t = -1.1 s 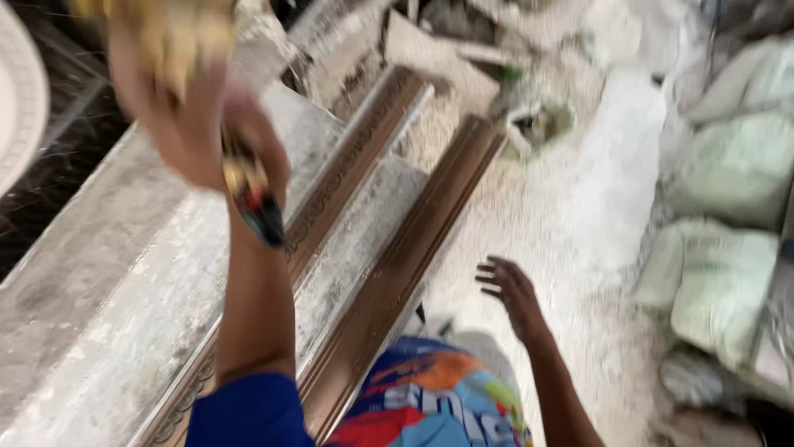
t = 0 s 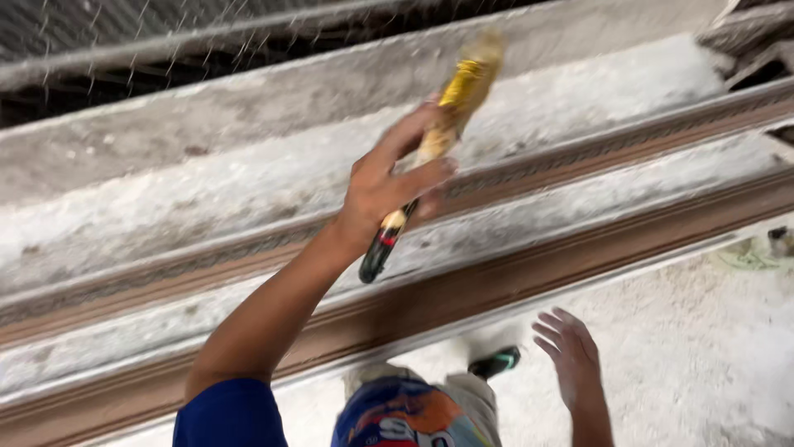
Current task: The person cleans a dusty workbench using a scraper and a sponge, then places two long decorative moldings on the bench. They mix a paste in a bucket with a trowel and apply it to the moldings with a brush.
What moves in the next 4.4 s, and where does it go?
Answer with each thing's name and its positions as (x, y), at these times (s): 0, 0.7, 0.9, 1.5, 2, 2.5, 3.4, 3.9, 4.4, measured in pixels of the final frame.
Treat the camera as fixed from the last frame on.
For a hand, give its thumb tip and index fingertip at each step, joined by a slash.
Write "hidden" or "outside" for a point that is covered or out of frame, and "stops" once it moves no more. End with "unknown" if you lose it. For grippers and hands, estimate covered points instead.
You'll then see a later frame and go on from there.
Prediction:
paintbrush with black-tipped wooden handle: (433, 149) (136, 265) (65, 301) outside outside outside outside (185, 417) (355, 353)
left hand: (439, 190)/(445, 172) (137, 299)/(125, 293) (95, 312)/(101, 300) outside outside outside/(15, 424) outside (168, 431)/(176, 413) (343, 366)/(344, 349)
right hand: (567, 326)/(553, 311) (358, 441)/(363, 414) outside outside/(133, 445) outside outside outside outside outside

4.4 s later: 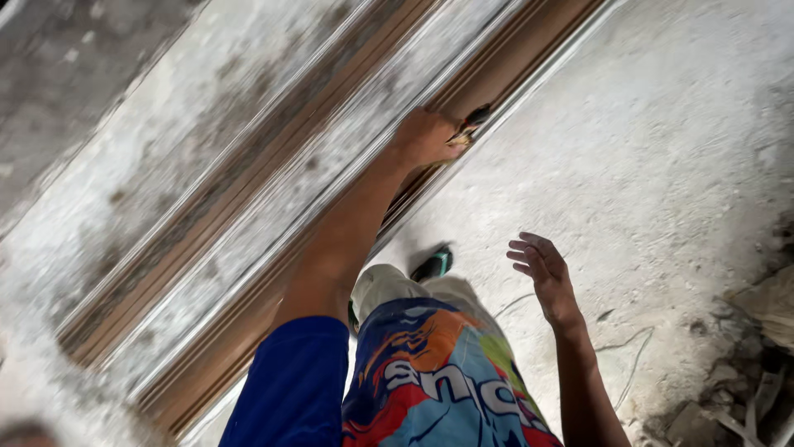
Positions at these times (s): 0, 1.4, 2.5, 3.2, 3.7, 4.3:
paintbrush with black-tipped wooden handle: (463, 134) outside outside outside (507, 22) (343, 192)
left hand: (459, 151)/(449, 140) outside outside outside (520, 18)/(503, 23) (363, 186)/(336, 193)
right hand: (529, 255)/(519, 235) outside outside outside outside (447, 126)/(434, 135)

